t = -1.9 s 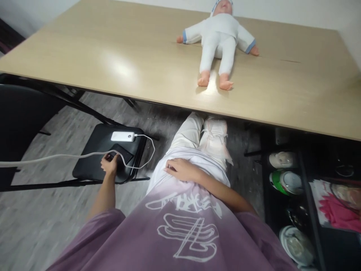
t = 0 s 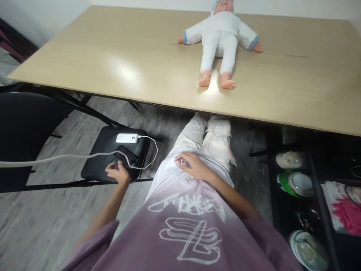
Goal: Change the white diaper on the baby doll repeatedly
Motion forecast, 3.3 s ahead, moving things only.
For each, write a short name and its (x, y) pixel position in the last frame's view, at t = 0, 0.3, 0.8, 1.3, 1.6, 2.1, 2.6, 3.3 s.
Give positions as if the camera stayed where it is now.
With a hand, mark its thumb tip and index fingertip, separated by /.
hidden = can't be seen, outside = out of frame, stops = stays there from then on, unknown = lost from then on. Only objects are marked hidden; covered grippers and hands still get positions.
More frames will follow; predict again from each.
white diaper: (218, 138) (218, 138) (210, 134) (226, 121) (211, 109) (212, 108) (211, 100) (209, 99)
left hand: (127, 158)/(121, 159) (147, 185)/(145, 195) (213, 135)/(205, 139) (215, 151)/(205, 144) (207, 118)/(199, 123) (209, 126)/(202, 128) (191, 74)/(199, 63) (224, 68)/(230, 67)
right hand: (177, 164)/(176, 164) (231, 149)/(233, 148) (212, 136)/(213, 136) (232, 155)/(237, 147) (219, 127)/(226, 116) (208, 107)/(207, 94) (200, 107)/(200, 92) (201, 107)/(200, 89)

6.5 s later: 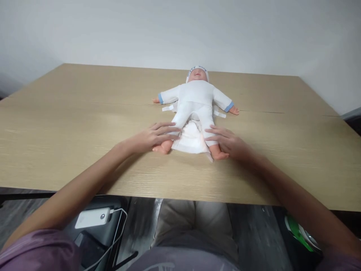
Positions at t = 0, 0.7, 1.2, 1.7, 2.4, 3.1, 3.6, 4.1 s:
baby doll in white outfit: (196, 102) (197, 113) stops
white diaper: (191, 137) (191, 134) (196, 104) (197, 120) (199, 129) (198, 129) (196, 125) (194, 128)
left hand: (166, 143)/(180, 139) (185, 152)/(181, 137) (187, 83)/(185, 92) (185, 104)/(181, 110) (222, 110)/(216, 106) (216, 124)/(219, 94) (172, 125)/(170, 119) (165, 116)/(159, 123)
right hand: (219, 141)/(208, 142) (210, 141)/(205, 139) (212, 91)/(213, 99) (208, 104)/(213, 111) (221, 131)/(230, 131) (208, 111)/(212, 114) (212, 117)/(204, 112) (180, 117)/(185, 112)

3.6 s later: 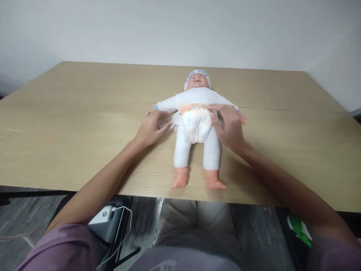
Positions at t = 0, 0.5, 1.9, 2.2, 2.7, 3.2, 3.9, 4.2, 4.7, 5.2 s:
left hand: (172, 123)/(170, 117) (164, 114)/(158, 121) (183, 99)/(177, 110) (188, 95)/(188, 107) (182, 102)/(178, 100) (193, 142)/(187, 136) (192, 138)/(190, 140) (193, 139)/(190, 142) (191, 139)/(184, 134) (193, 140)/(183, 130)
right hand: (213, 114)/(205, 109) (180, 114)/(185, 110) (184, 112)/(194, 112) (188, 107)/(195, 114) (201, 108)/(198, 107) (206, 144)/(210, 144) (203, 146)/(202, 142) (200, 146)/(202, 142) (208, 138)/(212, 134) (208, 140)/(212, 136)

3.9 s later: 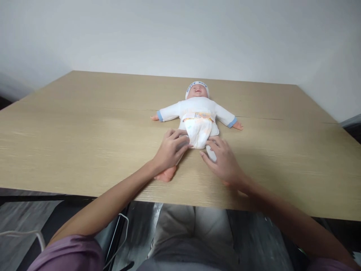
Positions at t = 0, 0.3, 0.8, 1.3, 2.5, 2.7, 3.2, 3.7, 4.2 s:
baby doll in white outfit: (197, 118) (197, 118) (197, 118) (197, 118) (197, 118) (198, 119) (210, 131) outside outside
white diaper: (197, 130) (198, 130) (197, 131) (197, 133) (199, 133) (199, 133) (215, 148) outside outside
left hand: (191, 144)/(190, 146) (192, 145)/(190, 148) (191, 145)/(184, 141) (193, 146)/(184, 137) (181, 137)/(179, 134) (177, 125)/(172, 114) (184, 128)/(172, 123) outside outside
right hand: (202, 153)/(202, 148) (199, 152)/(201, 149) (207, 144)/(211, 141) (207, 147)/(211, 143) (224, 138)/(224, 134) (224, 124)/(230, 113) (225, 120)/(227, 114) outside/(227, 254) outside

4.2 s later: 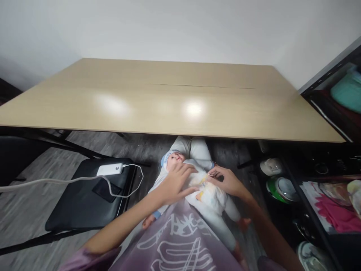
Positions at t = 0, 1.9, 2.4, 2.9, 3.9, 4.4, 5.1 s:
baby doll in white outfit: (199, 190) (192, 179) (183, 180) (187, 183) (186, 199) (195, 151) (188, 116)
white diaper: (212, 196) (240, 228) (217, 177) (202, 145) stops
left hand: (198, 189)/(197, 175) (223, 186)/(219, 175) (215, 191)/(210, 178) (215, 207)/(217, 192) (158, 194)/(152, 176) (171, 145)/(170, 128) (167, 113)/(160, 109)
right hand: (208, 177)/(208, 177) (228, 215)/(225, 208) unknown

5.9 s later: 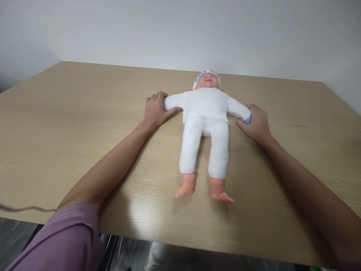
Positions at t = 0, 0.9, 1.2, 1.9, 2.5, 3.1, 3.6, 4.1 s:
white diaper: outside outside outside outside outside (231, 267) (232, 261) hidden
left hand: (180, 109)/(168, 99) (158, 102)/(158, 105) (157, 103)/(158, 107) unknown
right hand: (238, 120)/(241, 111) (257, 118)/(257, 117) (256, 116)/(256, 117) (258, 113)/(256, 114) (255, 126)/(253, 118) (285, 243)/(282, 233) (246, 266)/(244, 262) unknown

